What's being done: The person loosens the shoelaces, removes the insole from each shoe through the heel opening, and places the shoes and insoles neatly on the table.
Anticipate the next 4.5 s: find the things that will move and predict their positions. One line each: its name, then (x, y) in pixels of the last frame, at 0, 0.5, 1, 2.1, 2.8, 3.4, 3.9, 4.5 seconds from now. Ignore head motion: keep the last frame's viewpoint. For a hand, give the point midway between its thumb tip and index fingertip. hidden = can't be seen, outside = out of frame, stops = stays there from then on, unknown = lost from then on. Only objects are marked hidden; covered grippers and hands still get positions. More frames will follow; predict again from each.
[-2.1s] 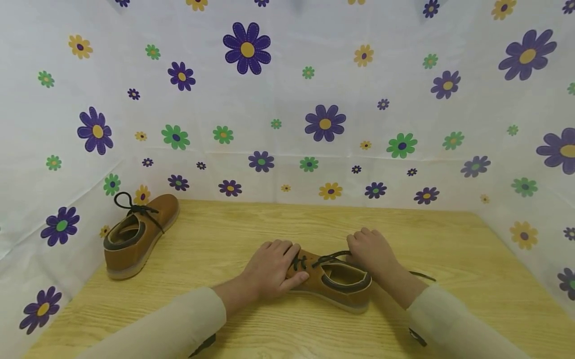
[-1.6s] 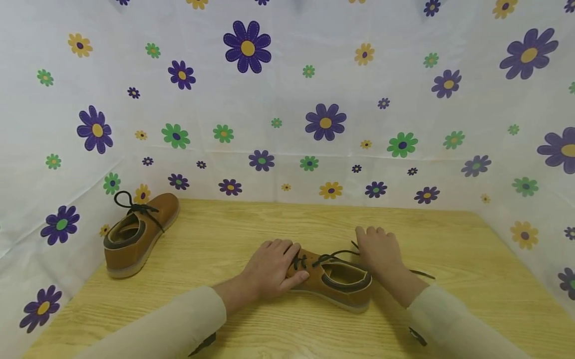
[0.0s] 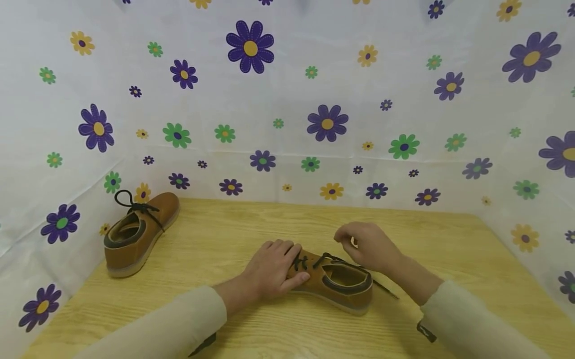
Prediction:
left hand: (295, 255) (295, 255) (295, 257) (295, 269) (296, 261) stops
right hand: (327, 236) (322, 266) (326, 267) (335, 251) unknown

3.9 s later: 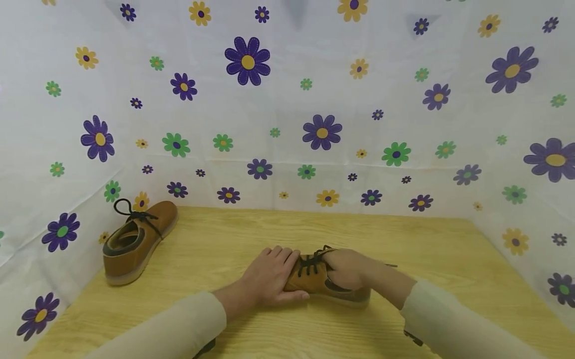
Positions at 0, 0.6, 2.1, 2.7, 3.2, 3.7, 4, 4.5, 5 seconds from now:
tan insole: hidden hidden (336, 268) (339, 266) (344, 265) (348, 264) (354, 260) (366, 251) (380, 241)
right hand: (314, 266) (322, 264) (323, 252) (333, 251) (351, 251) (361, 245) (365, 241) (373, 231) (385, 218)

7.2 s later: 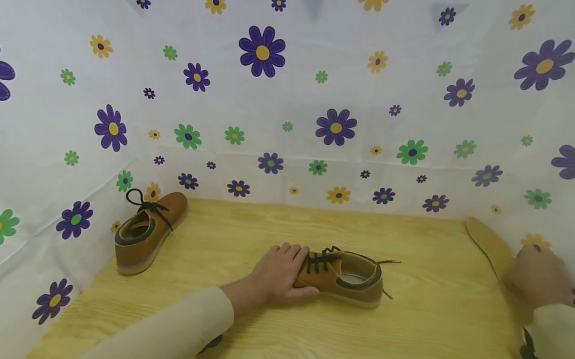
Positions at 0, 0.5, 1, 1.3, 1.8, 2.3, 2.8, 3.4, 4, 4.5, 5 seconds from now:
brown leather shoe with dark laces: (325, 277) (325, 277) (325, 278) (325, 278) (325, 278) (323, 276) (316, 272) (310, 269) (304, 265) (299, 265) (296, 262)
left hand: (303, 264) (303, 263) (303, 263) (303, 263) (303, 264) (301, 260) (276, 254) (238, 244) (169, 222) (153, 232) (159, 236)
right hand: (500, 262) (451, 222) (388, 225) (354, 247) (342, 255) (342, 254) (337, 253) (333, 252) (326, 251) (321, 250) (312, 246)

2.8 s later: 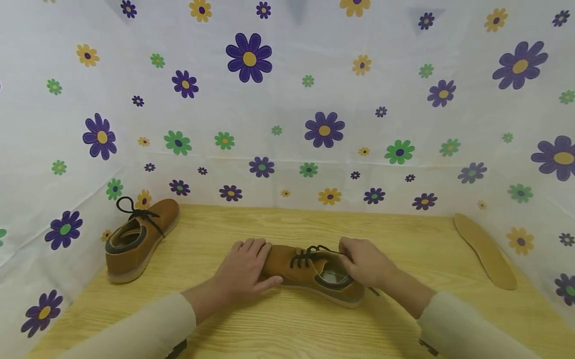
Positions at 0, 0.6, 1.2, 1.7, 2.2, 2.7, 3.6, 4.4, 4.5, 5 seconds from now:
brown leather shoe with dark laces: (309, 273) (302, 270) (297, 267) (292, 266) (289, 264) (287, 263) (274, 262) (259, 246) (256, 243) (248, 239)
brown leather shoe with dark laces: (142, 240) (142, 240) (142, 240) (142, 241) (145, 239) (142, 240) (157, 247) (175, 252) (177, 253) (189, 260)
left hand: (269, 256) (231, 248) (161, 229) (145, 239) (150, 242) (151, 242) (163, 250) (185, 260) (187, 262) (202, 269)
right hand: (329, 253) (325, 253) (318, 252) (313, 251) (304, 248) (302, 248) (279, 249) (270, 261) (267, 265) (251, 270)

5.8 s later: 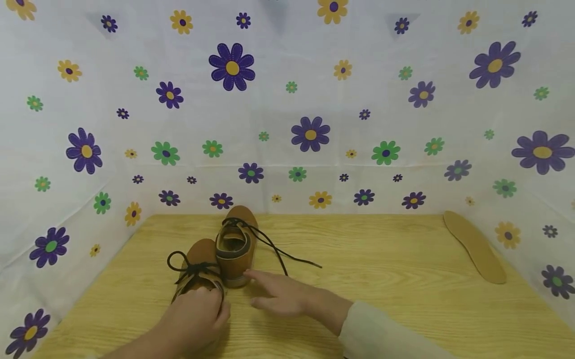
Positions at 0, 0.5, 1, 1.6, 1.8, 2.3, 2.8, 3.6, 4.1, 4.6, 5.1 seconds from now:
brown leather shoe with dark laces: (236, 245) (236, 245) (236, 245) (236, 245) (236, 245) (236, 245) (236, 243) (224, 244) (206, 243) (189, 244) (185, 245)
brown leather shoe with dark laces: (199, 287) (214, 299) (232, 313) (249, 317) (249, 317) (251, 319) (250, 318) (266, 317) (287, 313) (313, 307) (331, 300)
left hand: (217, 302) (240, 315) (267, 324) (291, 318) (288, 310) (256, 253) (241, 246) (229, 247) (210, 246) (193, 248) (183, 250)
right hand: (240, 276) (249, 276) (246, 278) (262, 271) (269, 274) (274, 286) (282, 294) (299, 290) (317, 284) (339, 275) (352, 271)

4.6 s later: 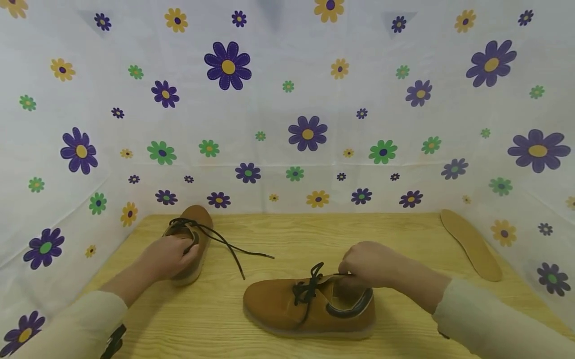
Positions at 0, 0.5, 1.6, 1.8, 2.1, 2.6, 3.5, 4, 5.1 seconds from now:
brown leather shoe with dark laces: (186, 244) (182, 246) (141, 243) (134, 245) stops
brown leather shoe with dark laces: (310, 306) (328, 299) (348, 291) (343, 290) (337, 291) (325, 292) (306, 299) (307, 300) (304, 291)
left hand: (190, 248) (180, 250) (141, 241) (164, 237) (208, 246) (271, 260) (282, 265) (283, 268) (279, 262)
right hand: (336, 275) (349, 271) (366, 266) (362, 266) (357, 266) (344, 266) (326, 271) (305, 263) (299, 252)

